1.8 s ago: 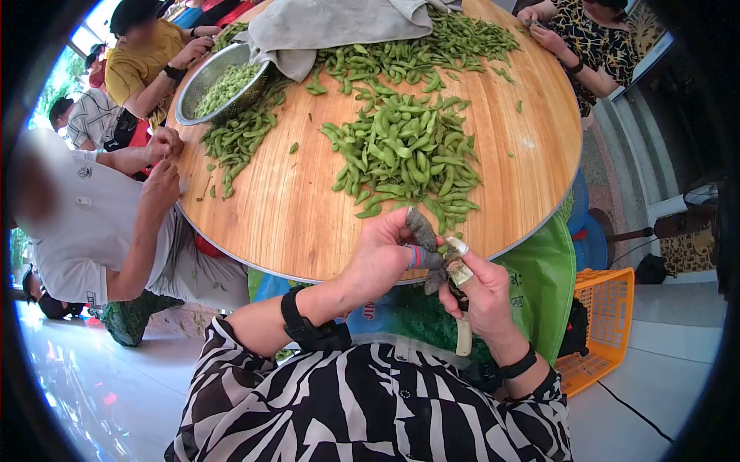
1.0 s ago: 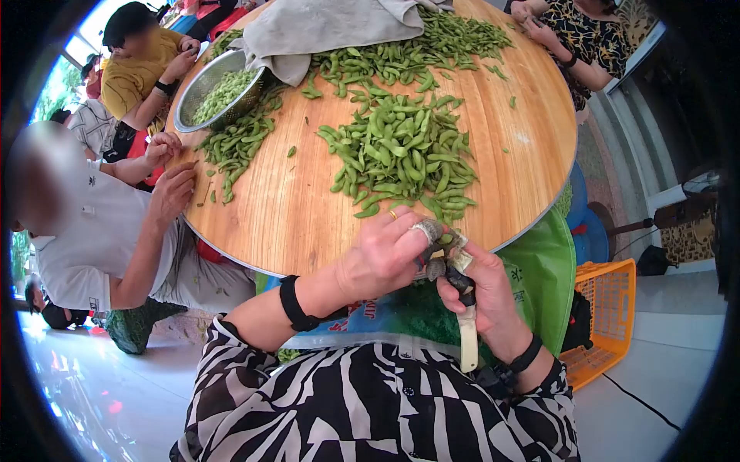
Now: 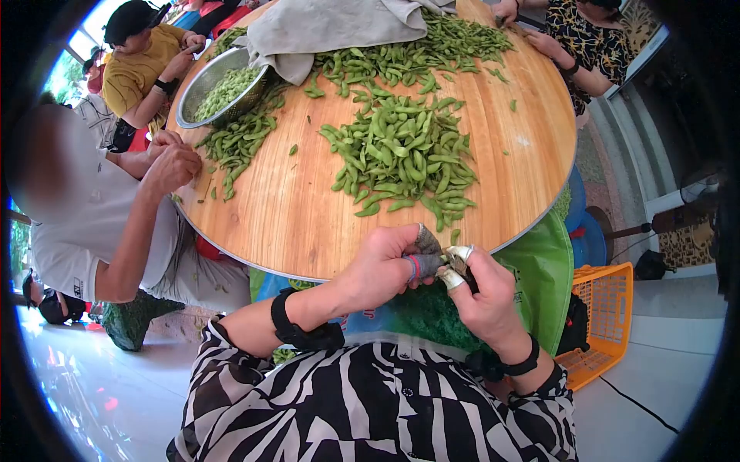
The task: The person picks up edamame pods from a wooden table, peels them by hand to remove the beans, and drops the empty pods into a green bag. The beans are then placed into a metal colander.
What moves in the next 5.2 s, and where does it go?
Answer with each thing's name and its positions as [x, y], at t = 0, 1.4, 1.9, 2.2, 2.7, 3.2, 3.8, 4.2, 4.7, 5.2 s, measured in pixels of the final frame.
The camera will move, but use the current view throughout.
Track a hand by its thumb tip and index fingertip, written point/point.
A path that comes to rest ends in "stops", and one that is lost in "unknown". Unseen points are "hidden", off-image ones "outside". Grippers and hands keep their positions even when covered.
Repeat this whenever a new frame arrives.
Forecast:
small knife with cream handle: [468, 283] [459, 288] [466, 315] [465, 316] [474, 308] [471, 312] [472, 323] [471, 322] [478, 313] [472, 287]
green edamame pod: [444, 258] [426, 283] hidden hidden hidden hidden hidden hidden hidden hidden
green edamame pod: hidden hidden [400, 205] [403, 198] [444, 239] [444, 241] [443, 258] [440, 246] [441, 242] [440, 261]
left hand: [431, 262]/[436, 258] [411, 282]/[426, 268] [302, 294]/[305, 285] [389, 224]/[396, 210] [431, 250]/[434, 238] [433, 248]/[429, 223] [419, 243]/[426, 234] [416, 267]/[440, 235] [423, 237]/[431, 244] [423, 259]/[429, 263]
right hand: [447, 275]/[452, 259] [442, 291]/[448, 279] [454, 277]/[442, 276] [473, 262]/[452, 259] [473, 257]/[448, 234] [469, 260]/[443, 233] [468, 265]/[439, 245] [463, 265]/[438, 234] [465, 257]/[440, 236] [443, 276]/[445, 253]

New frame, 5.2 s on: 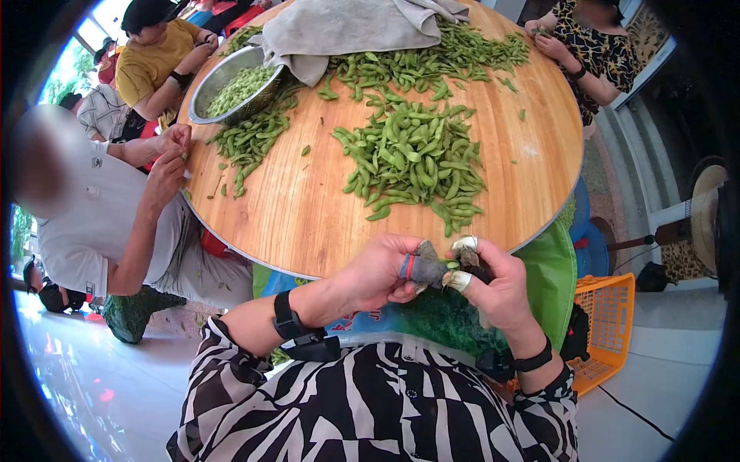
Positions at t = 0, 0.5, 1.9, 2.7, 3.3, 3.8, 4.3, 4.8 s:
small knife with cream handle: [480, 291] [477, 291] [481, 309] [469, 309] [471, 307] [477, 291] [479, 317] [476, 313]
green edamame pod: hidden hidden [464, 213] [458, 241] [457, 245] [458, 252] [463, 257] [463, 249]
left hand: [433, 262]/[438, 267] [445, 288]/[445, 294] [444, 234]/[452, 225] [448, 241]/[449, 216] [442, 241]/[451, 211] [455, 247]/[461, 230] [456, 268]/[467, 247] [451, 262]/[451, 240]
right hand: [451, 280]/[454, 257] [457, 295]/[460, 279] [483, 266]/[466, 245] [473, 263]/[457, 230] [467, 265]/[454, 236] [465, 282]/[465, 253] [476, 268]/[465, 256] [476, 271]/[459, 244]

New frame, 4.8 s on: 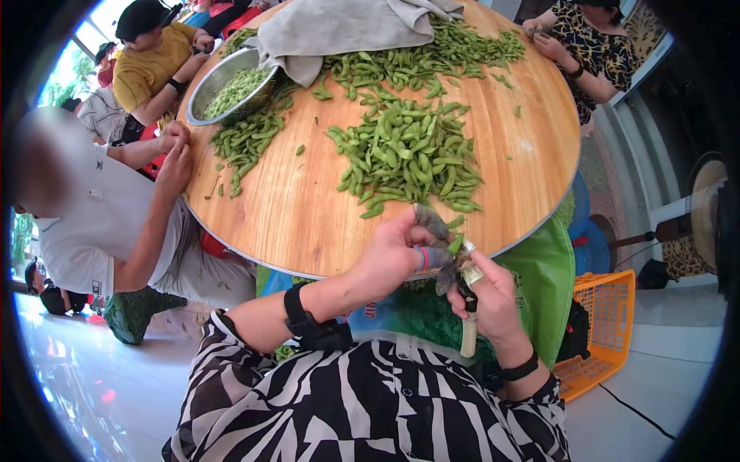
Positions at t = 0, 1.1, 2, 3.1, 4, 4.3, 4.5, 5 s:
small knife with cream handle: [469, 310] [464, 292] [490, 299] [483, 299] [474, 301] [477, 294] [476, 285] [477, 304]
green edamame pod: [456, 245] [449, 263] hidden hidden hidden hidden hidden hidden
green edamame pod: [456, 222] [456, 222] [456, 222] [467, 229] [464, 239] [466, 254] [462, 265] hidden
left hand: [444, 258]/[444, 236] [438, 251]/[441, 229] [425, 258]/[419, 247] [460, 233]/[468, 215] [454, 240]/[455, 209] [452, 240]/[458, 219] [452, 258]/[458, 242] [320, 306]/[327, 299]
right hand: [469, 267]/[452, 241] [459, 282]/[451, 250] [491, 264]/[476, 244] [492, 254]/[479, 228] [476, 257]/[463, 232] [473, 272]/[465, 245] [468, 285]/[467, 263] [466, 304]/[469, 291]

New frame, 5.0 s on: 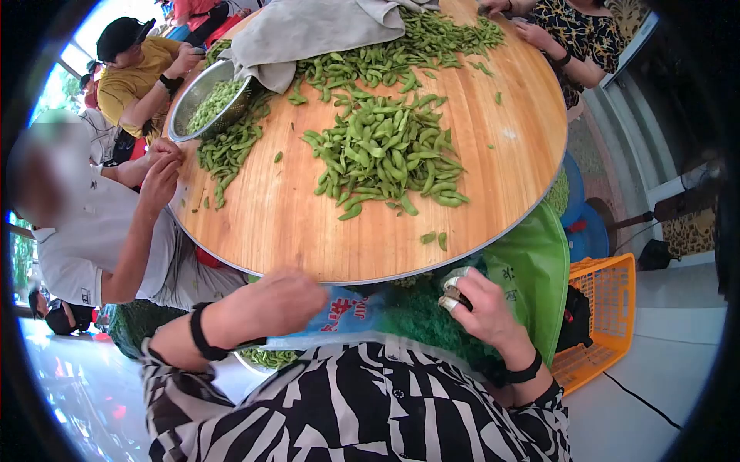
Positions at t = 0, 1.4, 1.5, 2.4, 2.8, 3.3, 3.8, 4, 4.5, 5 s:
small knife with cream handle: [462, 300] [452, 306] [452, 304] [462, 308] [462, 315] [453, 310] [465, 275] [457, 282] [461, 304] [470, 318]
green edamame pod: [428, 238] [439, 244] [439, 244] [440, 249] [439, 255] [443, 238] [435, 257] [430, 268] hidden hidden
left hand: [303, 311]/[309, 303] [432, 250]/[426, 232] [429, 250]/[425, 231] [431, 257]/[434, 231] [411, 262]/[434, 245] [429, 240]/[434, 229] [423, 262]/[426, 232] [425, 263]/[426, 235] [296, 328]/[295, 321] [439, 244]/[439, 232]
right hand: [451, 301]/[453, 287] [450, 264]/[437, 236] [450, 264]/[437, 236] [454, 273]/[438, 251] [455, 266]/[437, 247] [449, 260]/[439, 237] [439, 269]/[441, 257] [435, 281]/[445, 268] [450, 306]/[444, 291] [480, 272]/[463, 267]

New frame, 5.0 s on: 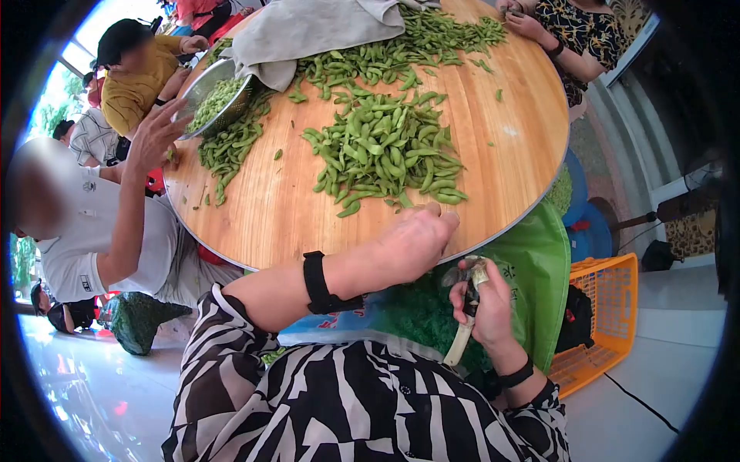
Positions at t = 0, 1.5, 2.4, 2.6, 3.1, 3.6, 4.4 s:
small knife with cream handle: [468, 316] [453, 309] [467, 308] [468, 303] [458, 290] [455, 312] [434, 321]
green edamame pod: hidden [435, 247] [446, 258] [448, 265] [430, 272] hidden hidden
left hand: [438, 241]/[437, 229] [421, 247]/[417, 216] [434, 252]/[436, 225] [431, 264]/[438, 235] [415, 280]/[429, 252] [282, 312]/[283, 302] [356, 229]/[357, 217]
right hand: [479, 270]/[462, 264] [447, 265]/[431, 240] [453, 282]/[446, 253] [453, 277]/[449, 258] [439, 289]/[439, 273] [440, 279]/[426, 274] [427, 280]/[404, 275]

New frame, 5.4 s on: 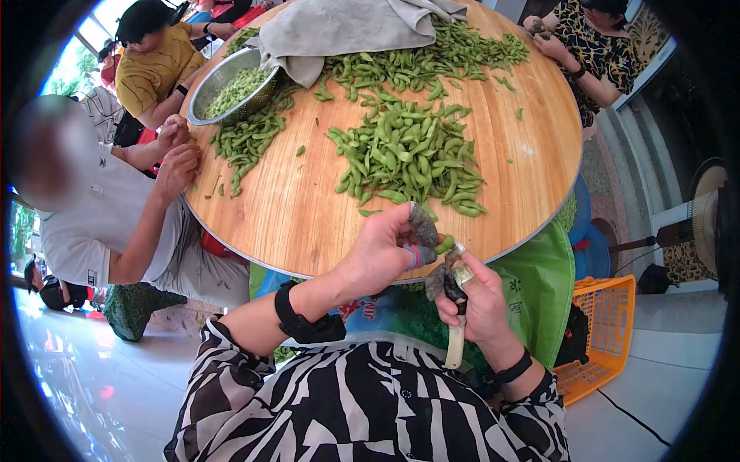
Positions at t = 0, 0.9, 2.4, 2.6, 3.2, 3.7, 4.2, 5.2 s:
small knife with cream handle: [459, 318] [465, 323] [489, 280] [471, 300] [469, 302] [474, 310] [483, 319] [469, 316]
green edamame pod: [444, 244] [453, 252] [435, 270] [439, 278] [446, 281] hidden hidden hidden
left hand: [431, 254]/[433, 232] [424, 254]/[430, 230] [424, 275]/[428, 260] [431, 277]/[434, 258] [428, 282]/[436, 264] [406, 254]/[417, 238] [257, 284]/[259, 271] [365, 195]/[368, 177]
right hand: [464, 264]/[442, 245] [467, 267]/[443, 246] [472, 278]/[472, 266] [450, 288]/[452, 278] [448, 290]/[452, 281] [460, 298]/[457, 291] [490, 268]/[470, 272] [473, 270]/[448, 249]

